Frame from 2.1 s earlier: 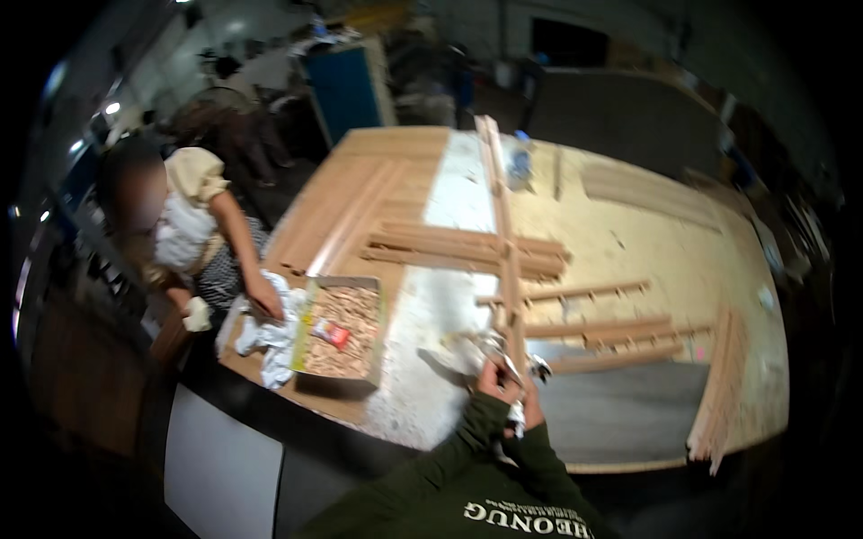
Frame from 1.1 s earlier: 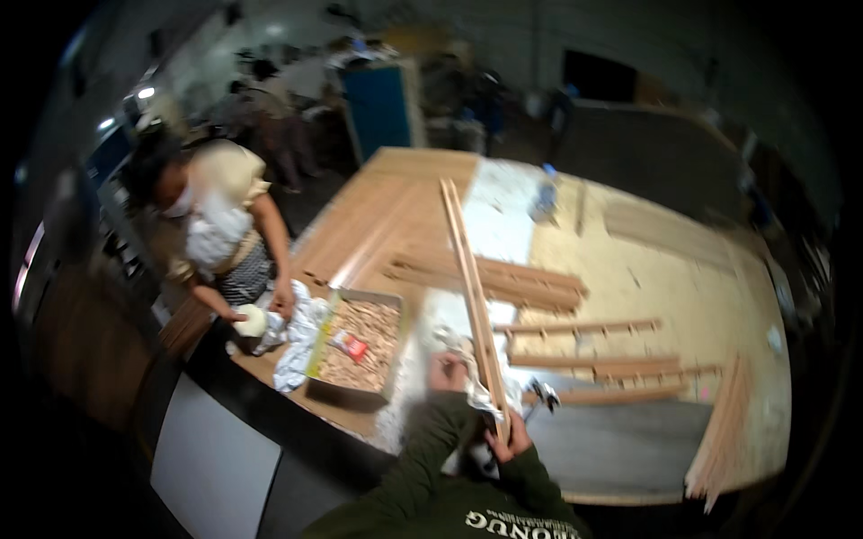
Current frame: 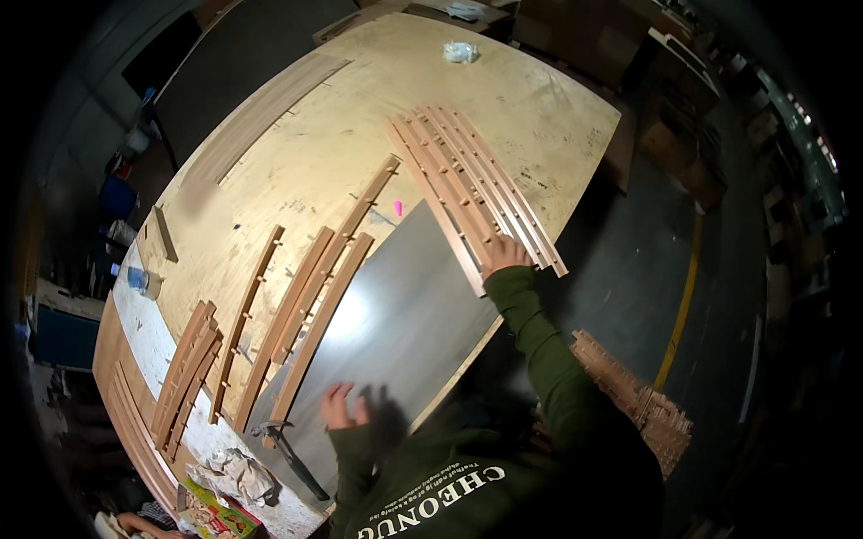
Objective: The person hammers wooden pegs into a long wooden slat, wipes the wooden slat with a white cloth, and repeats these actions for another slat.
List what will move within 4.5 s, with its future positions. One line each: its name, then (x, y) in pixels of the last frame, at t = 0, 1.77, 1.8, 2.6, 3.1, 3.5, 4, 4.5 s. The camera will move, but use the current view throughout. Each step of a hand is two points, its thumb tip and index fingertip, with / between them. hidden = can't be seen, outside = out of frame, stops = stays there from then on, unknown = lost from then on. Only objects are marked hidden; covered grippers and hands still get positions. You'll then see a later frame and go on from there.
wooden slat with pegs: (456, 193) hidden hidden hidden hidden (485, 173) stops
wooden slat with pegs: (321, 323) (321, 323) (321, 323) (307, 363) (358, 380) (360, 392) (359, 395) (365, 389)
claw hammer: (293, 458) (293, 458) (293, 458) (286, 452) (286, 466) (281, 467) (258, 483) (282, 479)
left hand: (358, 401)/(348, 386) (357, 464)/(337, 460) (356, 464)/(336, 461) (317, 455)/(298, 450) (310, 457)/(309, 450) (308, 463)/(313, 458) (286, 484)/(280, 476) (304, 480)/(297, 475)
right hand: (482, 267)/(491, 238) (393, 203)/(383, 184) (394, 204)/(382, 184) (325, 353)/(305, 337) (375, 376)/(364, 358) (373, 395)/(363, 382) stops

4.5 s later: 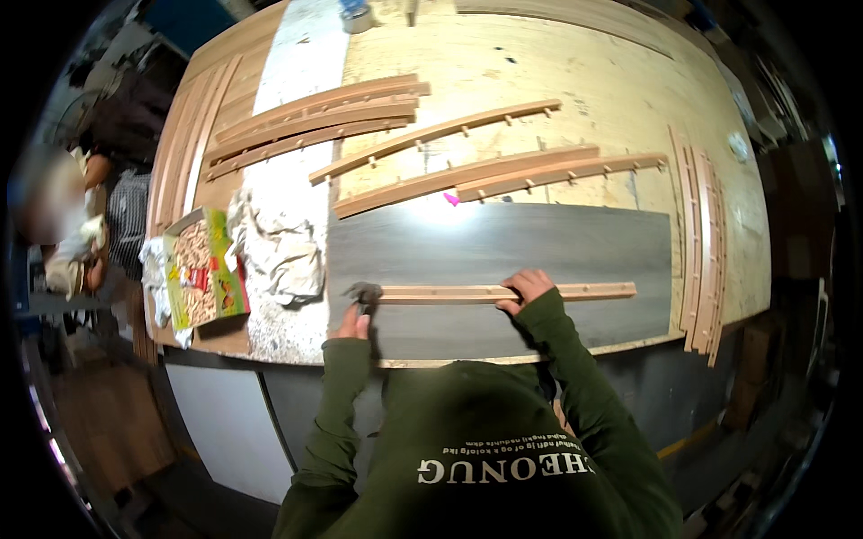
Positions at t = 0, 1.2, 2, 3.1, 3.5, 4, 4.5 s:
wooden slat with pegs: (504, 292) (507, 299) (474, 287) (469, 289) (465, 289) (478, 293) (467, 292)
claw hammer: (360, 307) (497, 292) (439, 278) (487, 314) (498, 296) (566, 301) (456, 286)
left hand: (360, 317)/(353, 305) (487, 309)/(489, 281) (441, 286)/(447, 291) (474, 336)/(475, 316) (483, 316)/(482, 298) (539, 324)/(551, 298) (448, 313)/(443, 304)
right hand: (504, 306)/(509, 288) (518, 311)/(527, 295) (484, 299)/(496, 282) (550, 314)/(562, 295) (547, 314)/(558, 294) (568, 320)/(583, 304) (548, 320)/(568, 292)

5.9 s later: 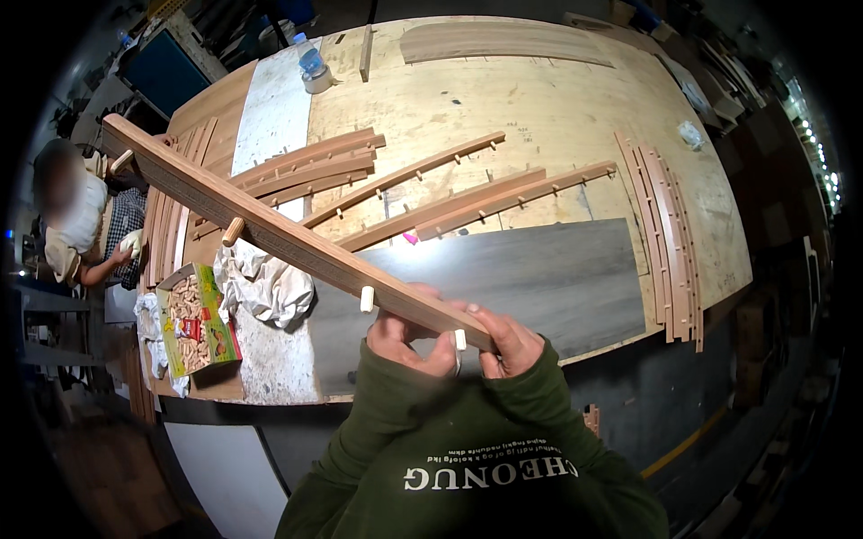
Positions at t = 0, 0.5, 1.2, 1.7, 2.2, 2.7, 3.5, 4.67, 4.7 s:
wooden slat with pegs: (290, 243) (282, 240) (613, 211) (642, 239) stops
wooden slat with pegs: (516, 197) (516, 197) (516, 197) (516, 197) (518, 201) (574, 218) (497, 312) (487, 312) (487, 313)
claw hammer: hidden hidden (429, 364) (413, 361) (409, 365) (377, 341) (355, 327) (394, 320) (393, 319)
left hand: (447, 337)/(430, 293) (444, 345)/(426, 297) (368, 324)/(373, 320) (415, 352)/(409, 356) (411, 378)/(407, 361) (381, 355)/(376, 358) (360, 346)/(359, 340) (397, 342)/(394, 332) (396, 341)/(393, 330)
right hand: (497, 343)/(478, 308) (486, 344)/(473, 313) (595, 283)/(607, 269) (542, 226)/(548, 200) (475, 211)/(472, 205) (728, 214)/(719, 206) (594, 296)/(591, 297) (578, 289)/(582, 298) (578, 289)/(582, 300)

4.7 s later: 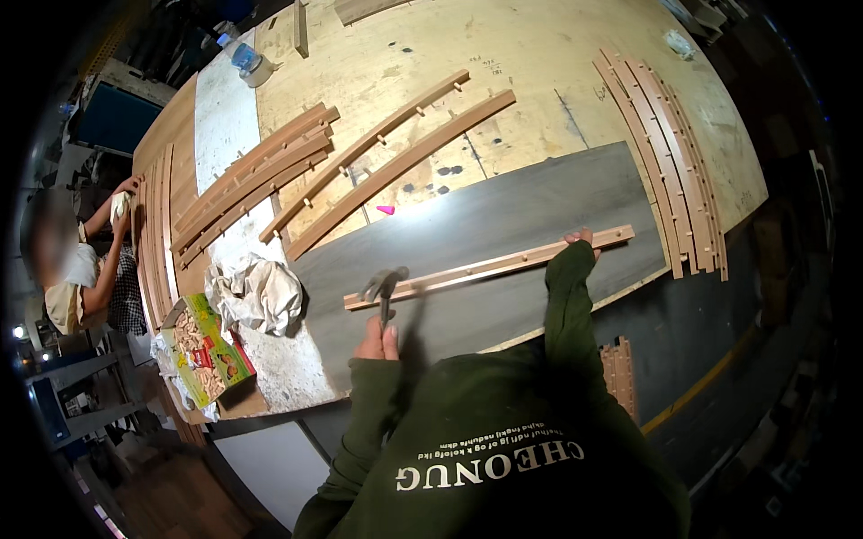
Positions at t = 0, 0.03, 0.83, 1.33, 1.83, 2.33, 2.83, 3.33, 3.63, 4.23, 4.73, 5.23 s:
wooden slat with pegs: (491, 267) (491, 268) (465, 308) (448, 289) (449, 293) (445, 294) (449, 293) (451, 297) (449, 300) (493, 304) (666, 158) (643, 163)
claw hammer: (384, 307) (382, 308) (409, 320) (376, 316) (388, 324) (431, 297) (470, 264) (479, 271) (526, 243) (350, 281) (416, 311) (411, 328)
left hand: (393, 329)/(389, 317) (392, 329)/(387, 317) (419, 342)/(400, 316) (381, 334)/(377, 320) (389, 340)/(380, 322) (429, 318)/(425, 300) (464, 286)/(463, 261) (472, 289)/(475, 261) (511, 261)/(514, 233) (363, 296)/(352, 275) (417, 329)/(408, 309) (352, 322)/(335, 313)
right hand: (586, 228)/(592, 236) (586, 228)/(592, 237) (521, 280)/(526, 254) (511, 272)/(512, 252) (513, 273)/(513, 252) (501, 279)/(501, 256) (542, 257)/(546, 235) (544, 259)/(549, 237) (535, 259)/(551, 225) (481, 307)/(486, 285) (661, 198)/(690, 190) (413, 177)/(398, 151)

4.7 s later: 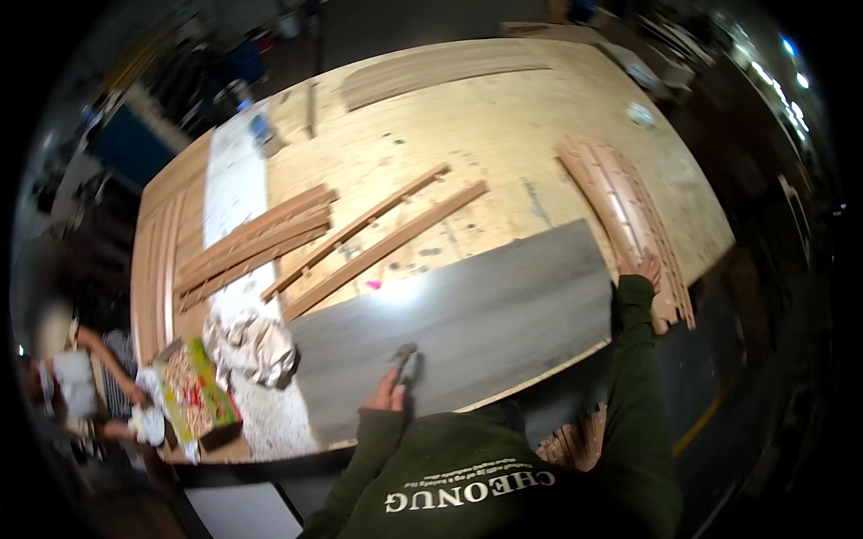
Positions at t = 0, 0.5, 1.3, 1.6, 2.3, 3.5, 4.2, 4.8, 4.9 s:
wooden slat with pegs: (619, 226) (588, 233) (588, 233) (588, 233) (588, 233) (588, 233) (588, 233) hidden hidden
wooden slat with pegs: (387, 247) (385, 255) (364, 312) (348, 321) (350, 326) (318, 322) (340, 305) (299, 279) (287, 284)
claw hammer: (399, 373) (310, 407) stops
white cloth: (252, 348) (252, 348) (301, 366) (282, 365) (315, 372) (279, 365) (307, 353) (347, 390) (359, 395)
left hand: (400, 389)/(392, 371) (341, 381)/(326, 371) (344, 380)/(325, 352) (335, 383)/(319, 359) (348, 401)/(327, 378) (324, 367)/(317, 355) (342, 363)/(322, 350) (380, 412)/(383, 398) (392, 410)/(386, 389)
right hand: (623, 264)/(649, 252) (401, 258)/(389, 233) (439, 389)/(429, 358) (438, 402)/(419, 365) (442, 409)/(421, 374) (408, 407)/(392, 364) (379, 327)/(347, 320) (363, 333)/(330, 290) (354, 342)/(322, 294)

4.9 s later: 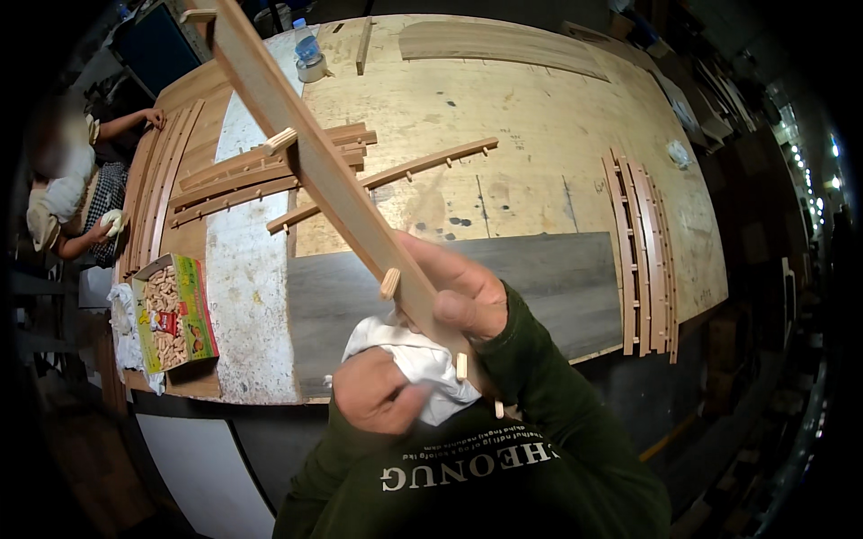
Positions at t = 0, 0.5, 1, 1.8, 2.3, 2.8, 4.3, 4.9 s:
wooden slat with pegs: (355, 216) (341, 229) (351, 223) (358, 211) (404, 193) (353, 212) (496, 208) (502, 184)
white cloth: (411, 361) (413, 360) (414, 360) (426, 362) (437, 354) (431, 355) (437, 338) (437, 301)
left hand: (432, 381)/(434, 357) (438, 374)/(437, 359) (439, 383)/(450, 366) (442, 372)/(441, 361) (445, 370)/(445, 355) (436, 362)/(433, 354) (420, 341)/(416, 327) (460, 319)/(459, 307)
right hand: (444, 303)/(390, 238) (416, 305)/(377, 252) (447, 303)/(387, 249) (443, 288)/(387, 239) (488, 246)/(396, 225) (442, 294)/(391, 232) (528, 141)/(488, 141) (542, 140)/(503, 124)

